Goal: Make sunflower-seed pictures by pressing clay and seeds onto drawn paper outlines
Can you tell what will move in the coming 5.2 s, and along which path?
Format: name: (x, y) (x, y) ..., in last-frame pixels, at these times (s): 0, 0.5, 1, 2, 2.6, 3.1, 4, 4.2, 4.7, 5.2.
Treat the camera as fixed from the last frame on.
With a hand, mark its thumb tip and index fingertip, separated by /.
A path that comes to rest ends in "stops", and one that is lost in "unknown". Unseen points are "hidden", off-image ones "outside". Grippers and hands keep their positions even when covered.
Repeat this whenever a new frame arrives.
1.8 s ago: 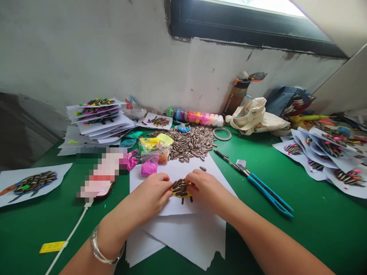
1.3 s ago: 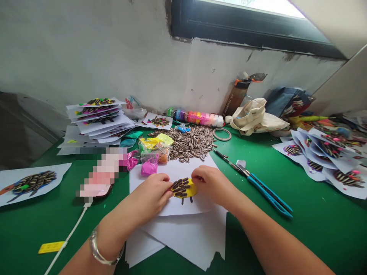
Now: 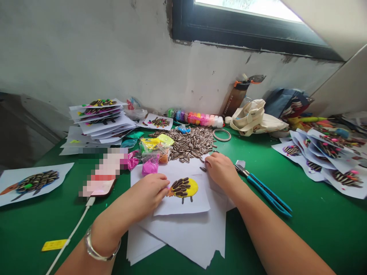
left hand: (170, 187)/(170, 194) (167, 188)/(169, 193) (167, 199)/(170, 192) (167, 202)/(174, 191) stops
right hand: (208, 162)/(209, 168) (211, 163)/(210, 167) (202, 163)/(198, 166) (194, 186)/(189, 190) (195, 189)/(189, 192) (195, 188)/(190, 192) (194, 188)/(191, 193) (195, 187)/(193, 195) stops

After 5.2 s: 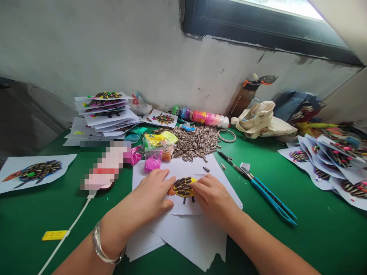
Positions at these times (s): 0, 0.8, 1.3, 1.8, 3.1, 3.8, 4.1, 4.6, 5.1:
dark sunflower seed: (206, 170) (206, 170) (206, 170) (206, 170) (206, 170) (207, 169) (206, 170) (196, 183) (186, 179)
left hand: (167, 200)/(175, 190) (167, 201)/(175, 191) (166, 200)/(175, 189) (165, 200)/(175, 190) (167, 199)/(176, 188) (168, 201)/(176, 187) (168, 200)/(177, 187) (172, 197)/(175, 190) (184, 182)/(185, 192)
right hand: (197, 188)/(195, 196) (197, 187)/(198, 196) (197, 187)/(202, 196) (195, 185)/(200, 195) (204, 177)/(200, 181) (210, 170)/(207, 172) (209, 171)/(207, 173) (201, 184)/(196, 186) (189, 182)/(184, 179)

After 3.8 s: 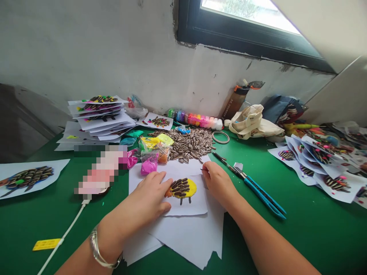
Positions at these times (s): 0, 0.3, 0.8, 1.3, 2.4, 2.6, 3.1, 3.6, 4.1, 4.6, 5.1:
dark sunflower seed: (202, 170) (201, 171) (192, 184) (183, 180) (181, 175) (181, 175) (165, 160) (172, 166) (173, 170) stops
left hand: (165, 203)/(173, 189) (166, 202)/(174, 189) (170, 199)/(172, 192) (181, 183)/(182, 193) (179, 178)/(182, 188) (180, 177)/(182, 188) (169, 164)/(170, 168) (173, 168)/(174, 173) (173, 172)/(172, 181) (171, 174)/(171, 184) (171, 174)/(169, 184)
right hand: (205, 171)/(203, 173) (205, 172)/(203, 174) (197, 184)/(193, 186) (185, 183)/(181, 181) (182, 178)/(183, 179) (183, 177)/(184, 179) (196, 179)/(196, 181) (196, 192)/(190, 196) (195, 192)/(191, 197) stops

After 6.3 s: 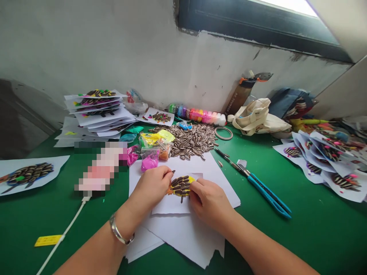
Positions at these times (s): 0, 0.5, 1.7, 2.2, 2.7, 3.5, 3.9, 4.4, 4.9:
dark sunflower seed: (173, 172) (175, 170) (180, 171) (179, 169) (181, 171) (186, 176) (186, 178) (198, 164) (192, 175)
left hand: (171, 172)/(170, 183) (179, 173)/(176, 181) (183, 173)/(181, 183) (183, 170)/(180, 179) (187, 177)/(183, 190) (191, 179)/(194, 182) (188, 182)/(189, 194) (183, 170)/(180, 178) (175, 169)/(172, 179)
right hand: (194, 192)/(193, 197) (190, 181)/(186, 182) (184, 175)/(182, 180) (214, 157)/(212, 162) (189, 178)/(183, 185) (187, 178)/(191, 181) (184, 181)/(188, 184) (197, 166)/(199, 170) (196, 173)/(193, 177)

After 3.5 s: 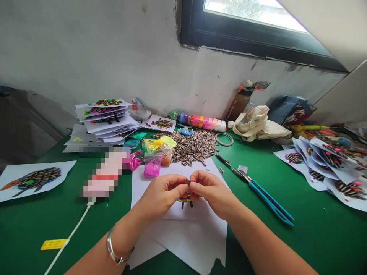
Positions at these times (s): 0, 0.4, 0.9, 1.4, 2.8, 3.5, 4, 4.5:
dark sunflower seed: (188, 182) (188, 183) (200, 170) (194, 181) (192, 184) hidden hidden hidden
left hand: (193, 185)/(196, 188) (190, 187)/(191, 199) (185, 175)/(182, 183) (177, 175)/(175, 184) (178, 176)/(175, 186) (188, 179)/(186, 191) (175, 174)/(176, 182) (174, 176)/(171, 187)
right hand: (189, 184)/(193, 186) (186, 187)/(190, 190) (198, 172)/(200, 176) (198, 179)/(195, 182) (198, 181)/(197, 187) (195, 180)/(190, 185) (224, 168)/(221, 171) (225, 168)/(221, 169)

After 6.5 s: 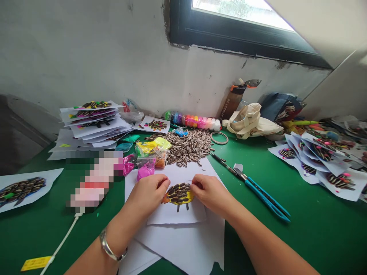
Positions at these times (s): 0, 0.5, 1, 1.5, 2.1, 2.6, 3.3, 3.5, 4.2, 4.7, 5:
striped sunflower seed: (199, 163) (199, 163) (197, 160) (194, 172) (190, 190) (188, 191) (189, 192) (189, 192) (189, 192) (189, 192) (187, 186)
right hand: (196, 186)/(195, 192) (199, 177)/(197, 182) (199, 161)/(197, 161) (198, 179)/(194, 179) (195, 192)/(190, 193) (195, 190)/(190, 195) (196, 191)/(194, 196) (197, 191)/(196, 198) (200, 186)/(197, 191) (201, 183)/(197, 186) (198, 174)/(195, 179)

